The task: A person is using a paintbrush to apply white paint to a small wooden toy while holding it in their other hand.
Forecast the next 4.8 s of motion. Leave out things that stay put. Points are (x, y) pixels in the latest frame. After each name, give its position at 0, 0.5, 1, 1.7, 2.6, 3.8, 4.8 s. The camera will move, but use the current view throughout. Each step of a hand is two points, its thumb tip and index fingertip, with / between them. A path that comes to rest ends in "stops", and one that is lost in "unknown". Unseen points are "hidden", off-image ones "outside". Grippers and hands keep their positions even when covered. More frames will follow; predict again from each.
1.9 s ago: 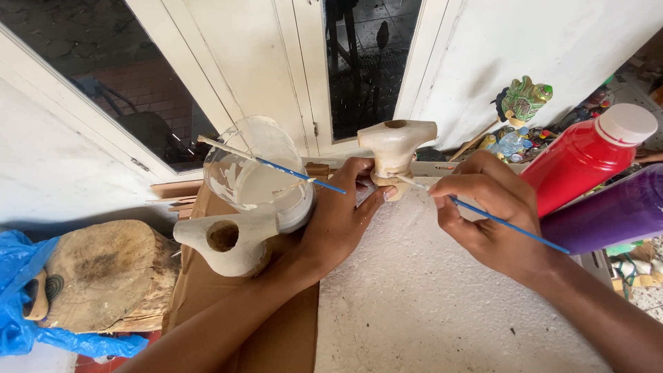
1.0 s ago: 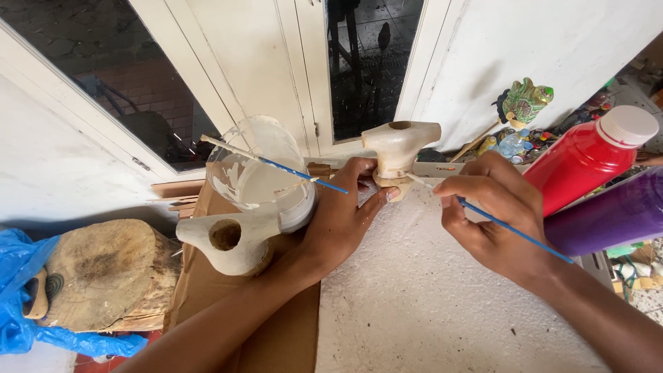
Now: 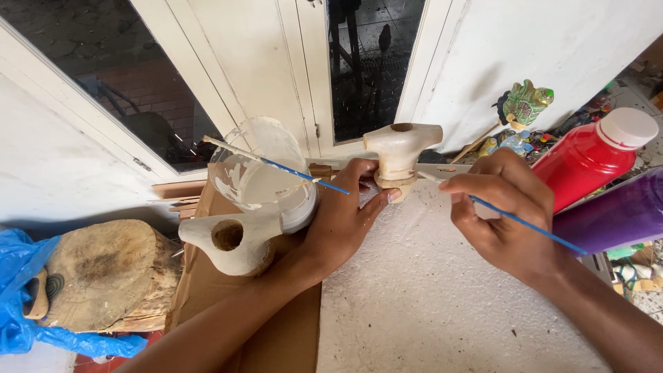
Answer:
blue-handled paintbrush: (501, 212) (483, 212) (492, 214) (498, 209) (498, 216) (493, 219) (484, 231)
left hand: (392, 190)/(382, 171) (394, 189)/(384, 173) (391, 189)/(381, 171) (394, 188)/(381, 172) (395, 190)/(382, 172) (401, 193)/(381, 170) (403, 197)/(372, 177)
right hand: (458, 184)/(446, 183) (442, 194)/(431, 192) (450, 192)/(438, 191) (460, 184)/(447, 182) (458, 190)/(444, 186) (448, 198)/(434, 191) (445, 212)/(425, 203)

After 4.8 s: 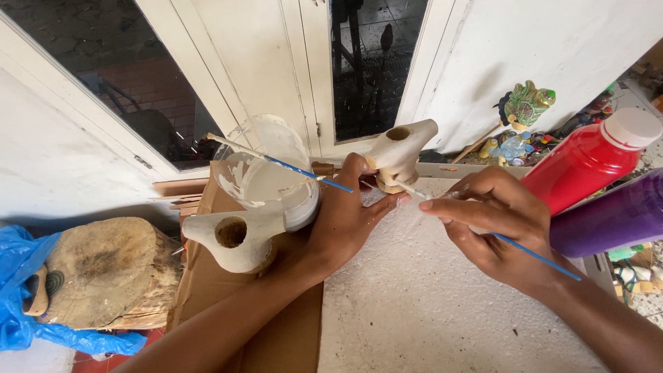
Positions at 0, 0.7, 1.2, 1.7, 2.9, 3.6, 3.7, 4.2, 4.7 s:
blue-handled paintbrush: (488, 230) (498, 223) (501, 222) (470, 234) (527, 207) (529, 202) (525, 209) (496, 231) (529, 200)
right hand: (448, 211)/(429, 202) (461, 197)/(443, 190) (461, 197)/(443, 192) (438, 224)/(414, 210) (493, 171)/(472, 168) (493, 164)/(477, 166) (484, 173)/(468, 172) (455, 205)/(439, 196) (492, 162)/(476, 167)

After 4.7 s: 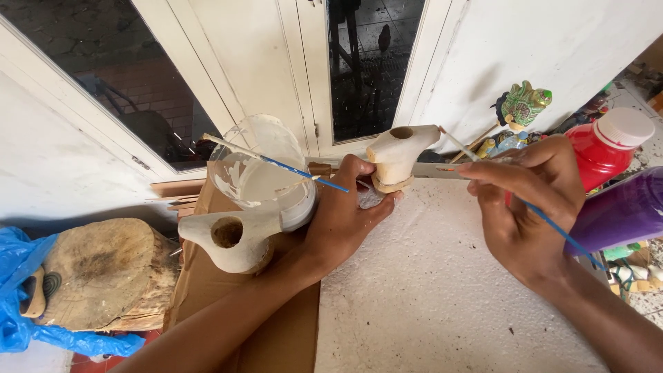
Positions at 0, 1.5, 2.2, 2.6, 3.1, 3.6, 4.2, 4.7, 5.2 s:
blue-handled paintbrush: (522, 199) (471, 230) (494, 202) (463, 230) (491, 202) (466, 227) (466, 215) (464, 231) (482, 202)
right hand: (486, 162)/(470, 166) (438, 215)/(418, 204) (461, 175)/(446, 172) (435, 217)/(412, 205) (458, 176)/(441, 172) (436, 215)/(430, 205) (440, 195)/(440, 191) (439, 219)/(429, 208) (450, 184)/(452, 184)

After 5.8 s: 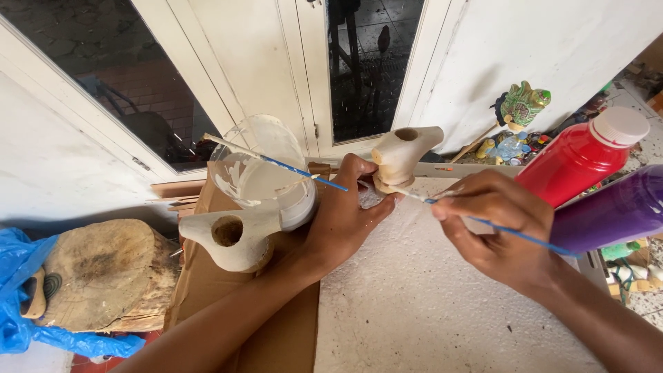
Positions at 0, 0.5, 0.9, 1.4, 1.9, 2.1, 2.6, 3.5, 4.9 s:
small wooden toy torso: (401, 156) (399, 156) (399, 163) (403, 169) (402, 169) (397, 165) (398, 162) (404, 160) (395, 181)
blue-handled paintbrush: (483, 221) (511, 200) (512, 204) (513, 193) (514, 199) (513, 210) (515, 211) (536, 184) (279, 127)
left hand: (396, 196)/(374, 174) (401, 199)/(378, 162) (409, 205)/(384, 175) (409, 208)/(390, 175) (411, 207)/(389, 177) (412, 205)/(387, 178) (409, 205)/(385, 181) (413, 206)/(380, 180) (408, 205)/(385, 169)
right hand: (440, 209)/(440, 203) (464, 183)/(472, 180) (462, 186)/(471, 184) (466, 174)/(471, 176) (465, 181)/(470, 182) (461, 194)/(470, 191) (458, 200)/(469, 193) (523, 174)/(573, 185) (274, 142)/(281, 145)

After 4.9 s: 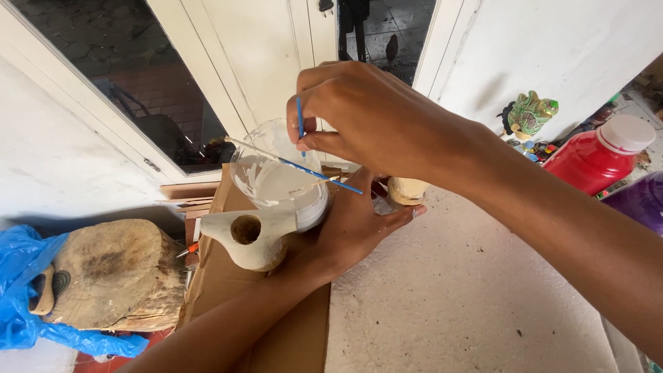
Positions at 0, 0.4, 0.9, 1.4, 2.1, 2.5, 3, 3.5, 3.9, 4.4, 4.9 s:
small wooden toy torso: (408, 184) (414, 168) (415, 164) (411, 158) stops
blue-handled paintbrush: (301, 130) (373, 68) (554, 98) (561, 218) (508, 238) (493, 233) (493, 241) (477, 227) (509, 232) (486, 241) (504, 237)
right hand: (296, 144)/(303, 147) (349, 72)/(364, 80) (594, 99)/(581, 102) (533, 200)/(569, 201) (477, 227)/(485, 223) (468, 222)/(472, 216) (465, 223)/(459, 219) (450, 214)/(442, 204) (481, 200)/(469, 203) (462, 222)/(450, 218) (481, 204)/(468, 209)

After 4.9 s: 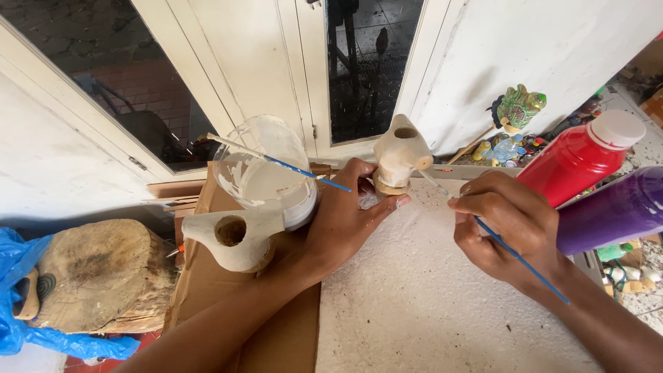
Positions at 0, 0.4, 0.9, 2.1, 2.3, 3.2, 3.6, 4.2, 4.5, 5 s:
blue-handled paintbrush: (492, 235) (475, 249) (471, 248) (484, 242) (486, 248) (478, 248) (490, 244) (492, 243) (491, 247) (478, 248)
right hand: (469, 202)/(457, 207) (445, 223)/(439, 221) (442, 213)/(436, 222) (458, 206)/(449, 217) (456, 211)/(449, 222) (444, 214)/(438, 222) (458, 206)/(452, 217) (460, 206)/(453, 213) (461, 208)/(454, 216) (443, 215)/(440, 218)

